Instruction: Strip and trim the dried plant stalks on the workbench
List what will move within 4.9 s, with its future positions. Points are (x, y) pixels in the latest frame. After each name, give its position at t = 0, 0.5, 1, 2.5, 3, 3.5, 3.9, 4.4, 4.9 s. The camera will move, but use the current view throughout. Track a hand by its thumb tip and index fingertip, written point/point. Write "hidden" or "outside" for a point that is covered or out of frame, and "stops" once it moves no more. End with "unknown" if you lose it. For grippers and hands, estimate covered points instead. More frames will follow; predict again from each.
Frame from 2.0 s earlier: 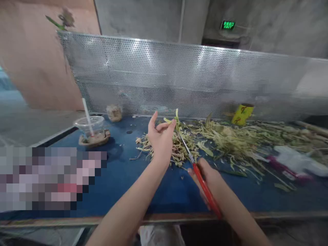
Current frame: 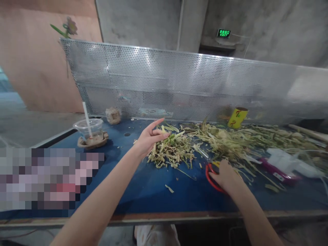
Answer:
small leafy plant sprig: (167, 135) (163, 144) (159, 139) (143, 128) (149, 131) (147, 131) (146, 130) (149, 131) (153, 137)
left hand: (167, 134)/(164, 118) (163, 143)/(160, 129) (160, 139)/(154, 125) (141, 129)/(128, 114) unknown
right hand: (211, 169)/(219, 167) (171, 186)/(166, 185) (198, 140)/(194, 136) (149, 146)/(147, 147) (153, 132)/(150, 135) (153, 133)/(147, 133) (152, 132)/(146, 131) (158, 134)/(147, 133) (157, 146)/(151, 138)

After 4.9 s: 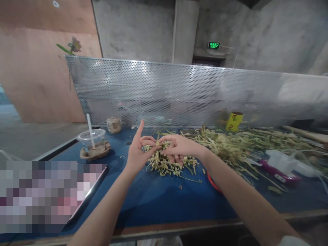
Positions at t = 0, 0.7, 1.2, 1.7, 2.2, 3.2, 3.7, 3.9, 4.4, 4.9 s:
small leafy plant sprig: (158, 145) (158, 143) (157, 144) (156, 146) (162, 143) (164, 144) (164, 145) (165, 145) (159, 149) (165, 146)
left hand: (159, 147)/(141, 121) (158, 144)/(145, 124) (158, 144)/(148, 133) (158, 144)/(149, 138) (160, 143)/(151, 136) (162, 144)/(152, 134) (163, 146)/(154, 136) (164, 146)/(155, 136) (160, 146)/(153, 141) (162, 146)/(155, 140)
right hand: (163, 154)/(156, 146) (163, 147)/(160, 144) (154, 156)/(158, 144) (159, 152)/(156, 150) (167, 148)/(164, 149) (171, 146)/(170, 148) (169, 144)/(165, 144) (170, 145)/(167, 146) (165, 153)/(160, 148) (170, 147)/(168, 143)

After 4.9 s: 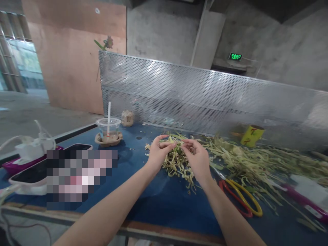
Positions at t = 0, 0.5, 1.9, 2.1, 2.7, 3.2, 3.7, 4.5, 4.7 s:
small leafy plant sprig: (178, 144) (181, 145) (180, 148) (180, 149) (179, 147) (180, 152) (182, 148) (184, 148) (185, 149)
left hand: (176, 143)/(169, 136) (181, 148)/(173, 138) (180, 148)/(175, 141) (180, 148)/(175, 142) (177, 145)/(170, 139) (182, 150)/(175, 140) (182, 147)/(174, 138) (184, 150)/(169, 125) (185, 150)/(169, 124)
right hand: (183, 147)/(183, 142) (186, 145)/(187, 140) (184, 152)/(182, 150) (185, 155)/(181, 153) (184, 151)/(181, 149) (185, 153)/(181, 155) (185, 151)/(186, 153) stops

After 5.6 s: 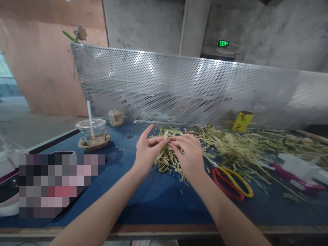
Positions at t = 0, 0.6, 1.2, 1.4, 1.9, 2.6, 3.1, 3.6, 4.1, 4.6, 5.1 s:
small leafy plant sprig: (168, 139) (168, 138) (168, 139) (169, 139) (168, 139) (168, 140) (167, 142) (170, 141) (175, 138) (174, 137) (171, 140)
left hand: (168, 140)/(153, 124) (166, 138)/(150, 124) (167, 140)/(151, 125) (168, 140)/(153, 125) (169, 140)/(155, 125) (169, 140)/(156, 127) (169, 141)/(157, 131) (171, 143)/(162, 129) (168, 139)/(163, 126) (171, 146)/(154, 122) (169, 141)/(144, 127)
right hand: (172, 143)/(171, 145) (173, 143)/(169, 137) (172, 144)/(167, 144) (174, 144)/(171, 144) (172, 146)/(170, 144) (175, 144)/(173, 146) (169, 152)/(172, 158) (172, 147)/(171, 145) (173, 145)/(177, 145) (174, 140)/(174, 145) (176, 143)/(172, 148)

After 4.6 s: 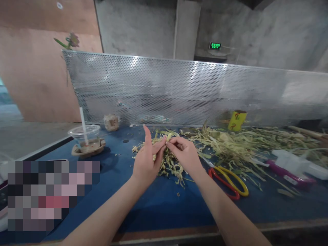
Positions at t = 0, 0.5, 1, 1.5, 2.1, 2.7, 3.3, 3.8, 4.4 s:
small leafy plant sprig: (168, 140) (165, 144) (166, 145) (167, 147) (168, 148) (163, 145) (158, 152) (167, 151) (167, 147)
left hand: (165, 149)/(147, 126) (163, 144)/(138, 131) (164, 148)/(139, 132) (165, 148)/(155, 125) (165, 152)/(170, 147) (159, 144)/(145, 134) (159, 147)/(146, 139) (164, 149)/(141, 127) (165, 149)/(141, 123)
right hand: (168, 143)/(168, 148) (170, 146)/(166, 151) (169, 145)/(167, 151) (170, 143)/(171, 150) (171, 142)/(171, 149) (167, 148)/(165, 147) (163, 152)/(156, 153) (168, 145)/(169, 145) (168, 143)/(169, 138)

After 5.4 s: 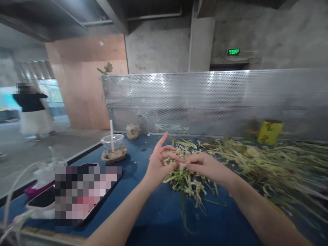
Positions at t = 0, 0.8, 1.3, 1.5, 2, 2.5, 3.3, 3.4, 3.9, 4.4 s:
small leafy plant sprig: (183, 165) (187, 165) (187, 168) (188, 168) (185, 176) (189, 184) (192, 196) (191, 194) (191, 190) (193, 190)
left hand: (180, 161)/(166, 134) (185, 160)/(173, 140) (186, 164)/(167, 144) (184, 162)/(165, 137) (182, 170)/(168, 141) (179, 183)/(180, 149) (190, 191)/(174, 143) (188, 189)/(170, 142) (188, 187)/(168, 142) (191, 192)/(178, 149)
right hand: (184, 166)/(181, 171) (191, 163)/(190, 166) (191, 165)/(191, 168) (190, 164)/(193, 167) (188, 171)/(191, 172) (188, 185)/(191, 184) (194, 200)/(192, 197) (193, 195)/(191, 193) (190, 186)/(192, 193) (192, 191)/(192, 194)

